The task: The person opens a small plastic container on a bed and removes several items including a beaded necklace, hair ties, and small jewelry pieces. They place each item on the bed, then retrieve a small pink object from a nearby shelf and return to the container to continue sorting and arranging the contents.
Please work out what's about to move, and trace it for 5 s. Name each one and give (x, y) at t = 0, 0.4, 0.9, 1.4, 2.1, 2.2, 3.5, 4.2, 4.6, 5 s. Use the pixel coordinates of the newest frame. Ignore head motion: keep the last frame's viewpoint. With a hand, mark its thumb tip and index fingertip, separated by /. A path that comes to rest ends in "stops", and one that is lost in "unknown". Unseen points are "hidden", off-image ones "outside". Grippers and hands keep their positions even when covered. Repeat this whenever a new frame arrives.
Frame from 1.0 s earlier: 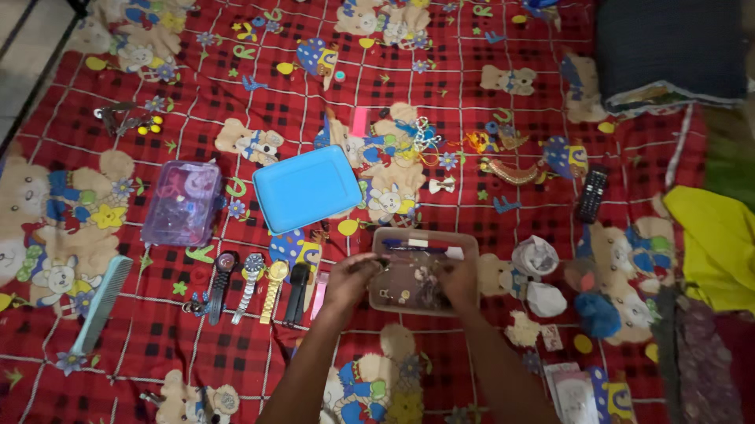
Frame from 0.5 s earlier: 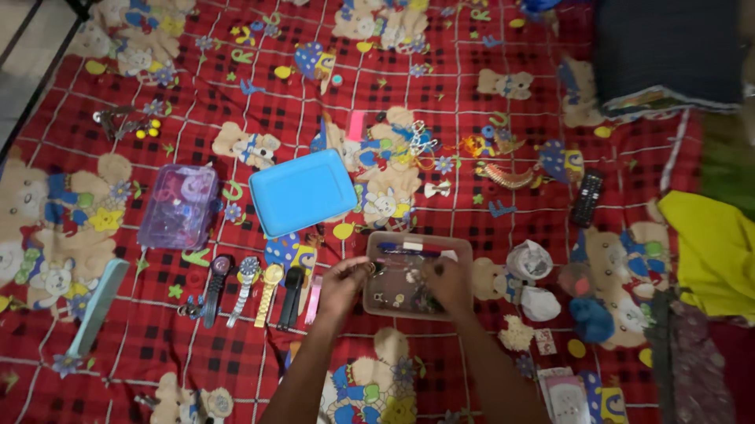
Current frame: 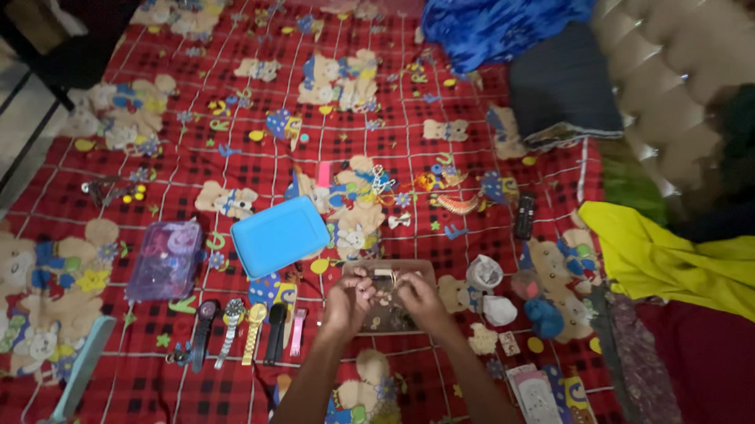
thin gold bangle: (385, 283) (398, 273) (414, 261) (453, 242) (444, 238) stops
left hand: (357, 282)/(361, 275) (376, 280)/(380, 271) (397, 245)/(412, 258) (419, 238)/(421, 240) (438, 235)/(441, 234) (438, 234)/(442, 233) (430, 224)/(426, 224) (351, 283)/(353, 281) (336, 323)/(338, 322) (339, 338)/(337, 331)
right hand: (401, 288)/(398, 287) (412, 277)/(413, 269) (427, 254)/(425, 245) (459, 228)/(455, 231) (442, 237)/(442, 225) (445, 234)/(446, 221) (440, 230)/(440, 227) (446, 292)/(444, 288) (409, 304)/(415, 303) (398, 304)/(398, 297)

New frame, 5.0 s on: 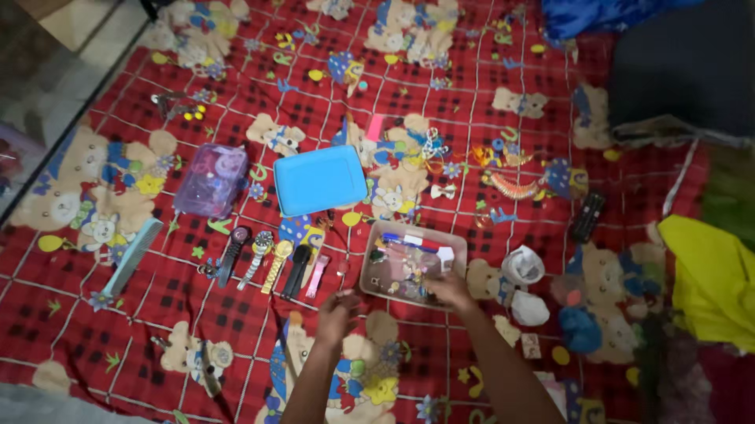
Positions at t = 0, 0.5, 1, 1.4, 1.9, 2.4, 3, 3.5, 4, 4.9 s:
thin gold bangle: hidden (417, 274) (415, 262) (407, 260) (404, 263) (415, 263) (436, 238) (451, 225) (473, 222) (491, 248)
pale pink beaded necklace: hidden hidden (408, 274) (407, 269) (402, 272) (413, 270) (427, 262) (445, 261) (449, 248) (397, 190)
left hand: (352, 298)/(352, 291) (412, 273)/(412, 261) (399, 264)/(411, 260) (390, 257)/(389, 245) (393, 261)/(405, 257) (407, 271)/(405, 248) (416, 265)/(417, 246) (439, 266)/(449, 255) (416, 238)/(421, 242) (391, 198)/(387, 200)
right hand: (421, 280)/(423, 273) (432, 278)/(424, 276) (432, 274)/(426, 263) (433, 269)/(428, 271) (428, 252)/(419, 256) (432, 251)/(417, 252) (443, 238)/(435, 229) (468, 225)/(457, 218) (479, 224)/(472, 222) (487, 245)/(484, 242)

